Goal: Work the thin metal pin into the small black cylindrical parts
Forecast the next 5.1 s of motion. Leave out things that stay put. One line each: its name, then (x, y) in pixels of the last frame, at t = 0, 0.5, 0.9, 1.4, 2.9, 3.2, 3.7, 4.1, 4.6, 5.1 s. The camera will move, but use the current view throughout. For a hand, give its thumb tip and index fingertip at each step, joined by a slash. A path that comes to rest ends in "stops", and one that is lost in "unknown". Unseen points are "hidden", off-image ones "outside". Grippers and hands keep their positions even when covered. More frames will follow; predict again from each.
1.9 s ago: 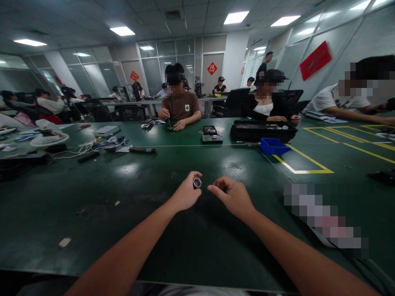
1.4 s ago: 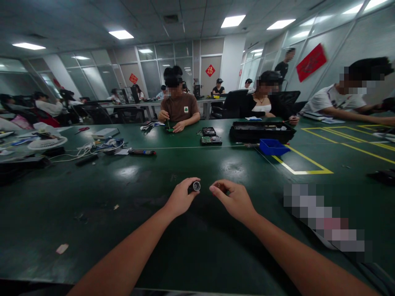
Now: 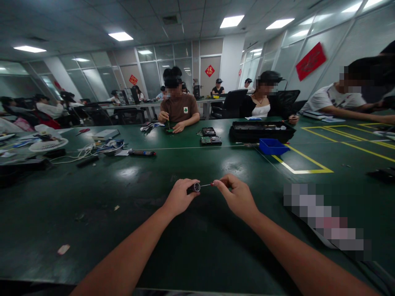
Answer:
right hand: (215, 181)/(217, 186) (217, 180)/(212, 184) (218, 181)/(214, 181) (225, 173)/(222, 179) (218, 181)/(215, 182) (217, 182)/(215, 183) (219, 178)/(216, 179) (218, 176)/(217, 181) (215, 182)/(218, 187) (216, 182)/(212, 181)

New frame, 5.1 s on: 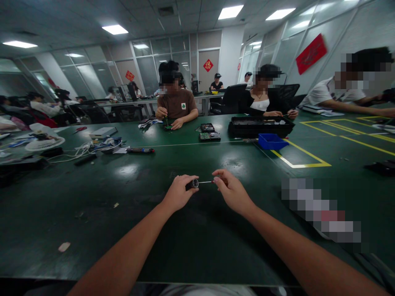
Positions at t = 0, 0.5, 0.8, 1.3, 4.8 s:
thin metal pin tool with red handle: (211, 182) (211, 179) (214, 178) (217, 168) (214, 174)
right hand: (215, 177)/(211, 177) (215, 176)/(215, 176) (222, 170)/(220, 175) (222, 169)/(222, 167) (219, 170)/(217, 170)

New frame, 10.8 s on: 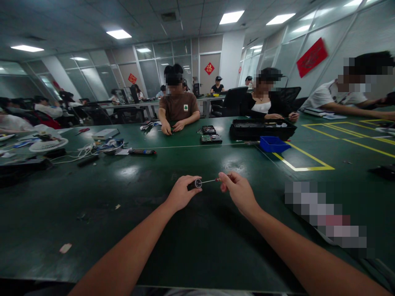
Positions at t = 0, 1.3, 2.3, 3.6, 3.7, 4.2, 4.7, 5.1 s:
right hand: (220, 173)/(221, 182) (216, 181)/(214, 182) (216, 180)/(212, 180) (217, 175)/(220, 183) (217, 177)/(219, 183) (217, 179)/(214, 177) (220, 174)/(219, 176) (223, 172)/(222, 177)

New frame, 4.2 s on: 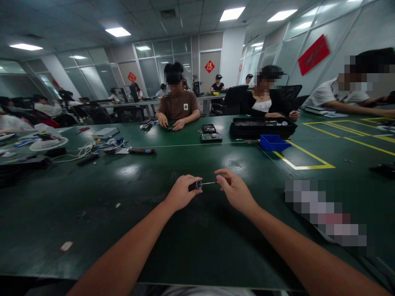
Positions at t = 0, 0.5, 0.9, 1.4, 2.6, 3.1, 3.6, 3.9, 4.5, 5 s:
right hand: (217, 177)/(214, 175) (220, 172)/(219, 174) (223, 171)/(222, 175) (221, 171)/(221, 175) (217, 178)/(214, 176) (222, 170)/(220, 174) (222, 170)/(220, 174) (222, 171)/(219, 174) (218, 177)/(212, 180) (219, 175)/(215, 178)

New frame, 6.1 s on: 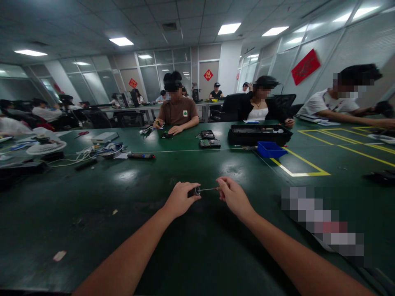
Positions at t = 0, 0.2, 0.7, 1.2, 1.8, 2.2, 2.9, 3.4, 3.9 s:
right hand: (218, 179)/(216, 183) (218, 181)/(217, 181) (217, 181)/(215, 182) (217, 181)/(215, 183) (222, 177)/(222, 182) (219, 178)/(218, 181) (218, 182)/(215, 183) (219, 178)/(218, 180) (224, 175)/(223, 180)

